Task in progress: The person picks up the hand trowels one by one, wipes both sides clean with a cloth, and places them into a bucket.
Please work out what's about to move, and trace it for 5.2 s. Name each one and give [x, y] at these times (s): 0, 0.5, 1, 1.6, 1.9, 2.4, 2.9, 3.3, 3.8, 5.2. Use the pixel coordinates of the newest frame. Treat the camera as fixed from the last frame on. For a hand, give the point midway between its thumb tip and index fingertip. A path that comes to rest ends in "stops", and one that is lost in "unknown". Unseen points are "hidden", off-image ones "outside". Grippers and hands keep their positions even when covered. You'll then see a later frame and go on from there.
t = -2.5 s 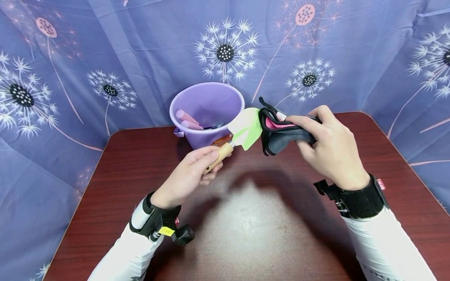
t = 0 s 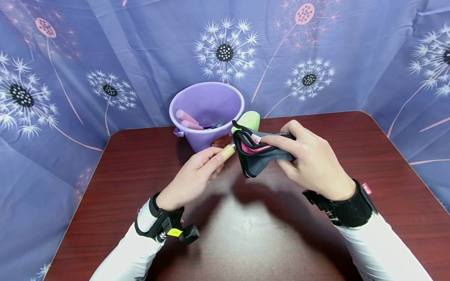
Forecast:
green hand trowel with wooden handle: [235, 143] [233, 140] [234, 140] [236, 143] [237, 144] [238, 144] [236, 144] [235, 142] [232, 139] [197, 97]
folded gray and pink cloth: [262, 151] [263, 151] [264, 151] [270, 144] [274, 139] [277, 136] [280, 134] [278, 135] [268, 147] [264, 148]
left hand: [228, 159] [226, 157] [227, 157] [228, 159] [229, 160] [229, 159] [229, 160] [227, 158] [223, 156] [195, 111]
right hand: [274, 147] [275, 147] [277, 147] [282, 139] [285, 136] [288, 132] [292, 130] [289, 132] [279, 143] [277, 143]

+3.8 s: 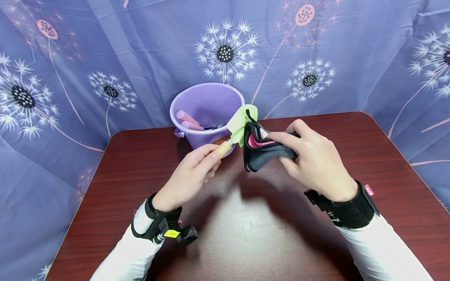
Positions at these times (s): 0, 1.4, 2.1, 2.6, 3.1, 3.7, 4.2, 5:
green hand trowel with wooden handle: [233, 140] [196, 99] [203, 106] [206, 112] [208, 118] [212, 121] [209, 124] [205, 123]
left hand: [224, 157] [196, 112] [194, 110] [200, 116] [201, 118] [204, 121] [205, 122] [206, 107]

